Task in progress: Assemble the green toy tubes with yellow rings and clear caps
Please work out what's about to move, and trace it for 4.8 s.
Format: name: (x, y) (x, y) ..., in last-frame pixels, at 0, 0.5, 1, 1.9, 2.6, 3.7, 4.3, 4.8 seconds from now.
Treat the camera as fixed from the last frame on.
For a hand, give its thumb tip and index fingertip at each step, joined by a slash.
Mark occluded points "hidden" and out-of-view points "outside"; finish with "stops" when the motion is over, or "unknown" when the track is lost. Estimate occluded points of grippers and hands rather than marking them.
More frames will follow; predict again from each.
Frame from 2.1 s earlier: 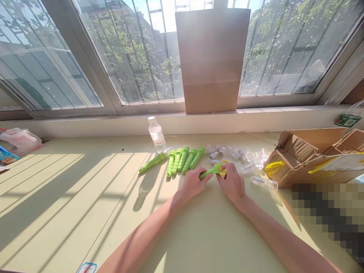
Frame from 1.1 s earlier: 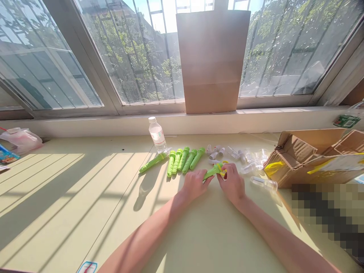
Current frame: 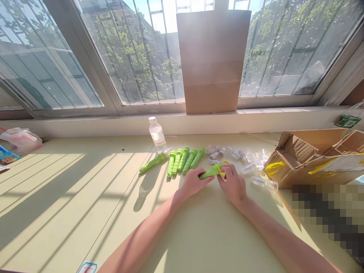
left hand: (213, 177)/(205, 181) (212, 180)/(208, 175) (212, 178)/(208, 179) (212, 177)/(208, 178) (210, 175)/(208, 180) (213, 176)/(208, 185) (216, 180)/(210, 176) (213, 175)/(212, 178)

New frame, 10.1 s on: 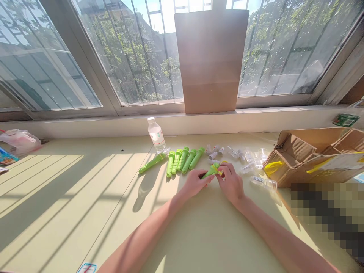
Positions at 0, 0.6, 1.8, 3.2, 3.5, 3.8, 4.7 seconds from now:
green toy tube: (212, 171) (212, 169) (203, 166) (222, 167) (221, 168) (221, 168) (214, 169)
small white insert: hidden hidden hidden (204, 166) (202, 162) (202, 162) (194, 164)
left hand: (214, 176)/(212, 182) (214, 172)/(212, 180) (210, 169)/(205, 169) (205, 172)/(207, 163) (205, 175)/(206, 169) (206, 176)/(206, 166) (196, 164)/(191, 159)
right hand: (220, 172)/(219, 173) (219, 172)/(218, 173) (209, 178)/(209, 173) (215, 174)/(215, 175) (215, 174)/(215, 174) (215, 175)/(215, 175) (221, 176)/(218, 172)

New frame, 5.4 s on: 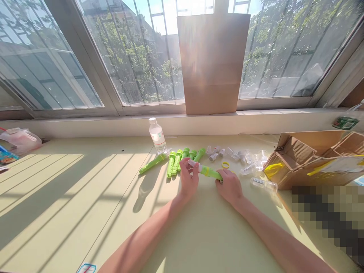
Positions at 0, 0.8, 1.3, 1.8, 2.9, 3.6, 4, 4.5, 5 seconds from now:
green toy tube: (210, 173) (210, 172) (206, 173) (203, 171) (206, 177) (207, 173) stops
small white insert: (194, 165) (194, 163) (194, 161) (186, 160) (214, 178) (216, 181) (216, 181) (214, 178) (211, 177)
left hand: (197, 163)/(191, 160) (197, 162)/(192, 159) (204, 167)/(194, 155) (195, 163)/(180, 153) (209, 182)/(220, 181) (207, 179)/(215, 177) (208, 179)/(216, 175) (210, 178)/(213, 168) (209, 178)/(211, 167)
right hand: (221, 179)/(216, 176) (213, 175)/(214, 176) (211, 179)/(212, 185) (218, 173)/(215, 175) (225, 170)/(226, 165) (227, 170)/(226, 168) (231, 172)/(226, 168) (236, 171)/(228, 165) (230, 167)/(227, 162)

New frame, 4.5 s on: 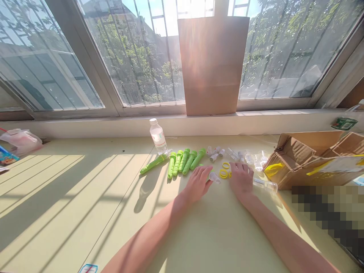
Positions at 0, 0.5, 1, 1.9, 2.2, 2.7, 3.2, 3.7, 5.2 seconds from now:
clear plastic cap: (239, 162) (239, 162) (229, 179) (218, 180) (218, 180) (219, 177) (221, 177) stops
left hand: (210, 179)/(214, 168) (210, 179)/(211, 168) (206, 177)/(209, 167) (205, 179)/(211, 172) (205, 179)/(211, 172) (208, 178)/(212, 171) (207, 179)/(211, 171) stops
right hand: (236, 172)/(229, 165) (230, 168)/(228, 162) (228, 183)/(228, 181) (217, 184)/(212, 183) (217, 184)/(212, 181) (219, 181)/(215, 177) (222, 177)/(221, 171) (229, 173)/(225, 167) (226, 173)/(224, 170)

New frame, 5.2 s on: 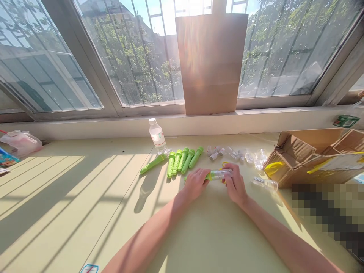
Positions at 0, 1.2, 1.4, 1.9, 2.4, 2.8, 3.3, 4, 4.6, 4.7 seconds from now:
left hand: (205, 180)/(209, 173) (213, 181)/(212, 171) (215, 182)/(213, 170) (211, 182)/(211, 172) (208, 181)/(212, 172) (215, 183)/(211, 175) (213, 182)/(210, 176) (204, 186)/(203, 187) (202, 191)/(196, 195) (201, 191)/(198, 194)
right hand: (226, 172)/(224, 169) (223, 173)/(222, 172) (224, 173)/(220, 172) (225, 176)/(219, 173) (227, 177)/(223, 178) (228, 175)/(225, 176) (228, 173)/(226, 175) (225, 173)/(226, 176) (227, 174)/(221, 174) (228, 175)/(222, 175)

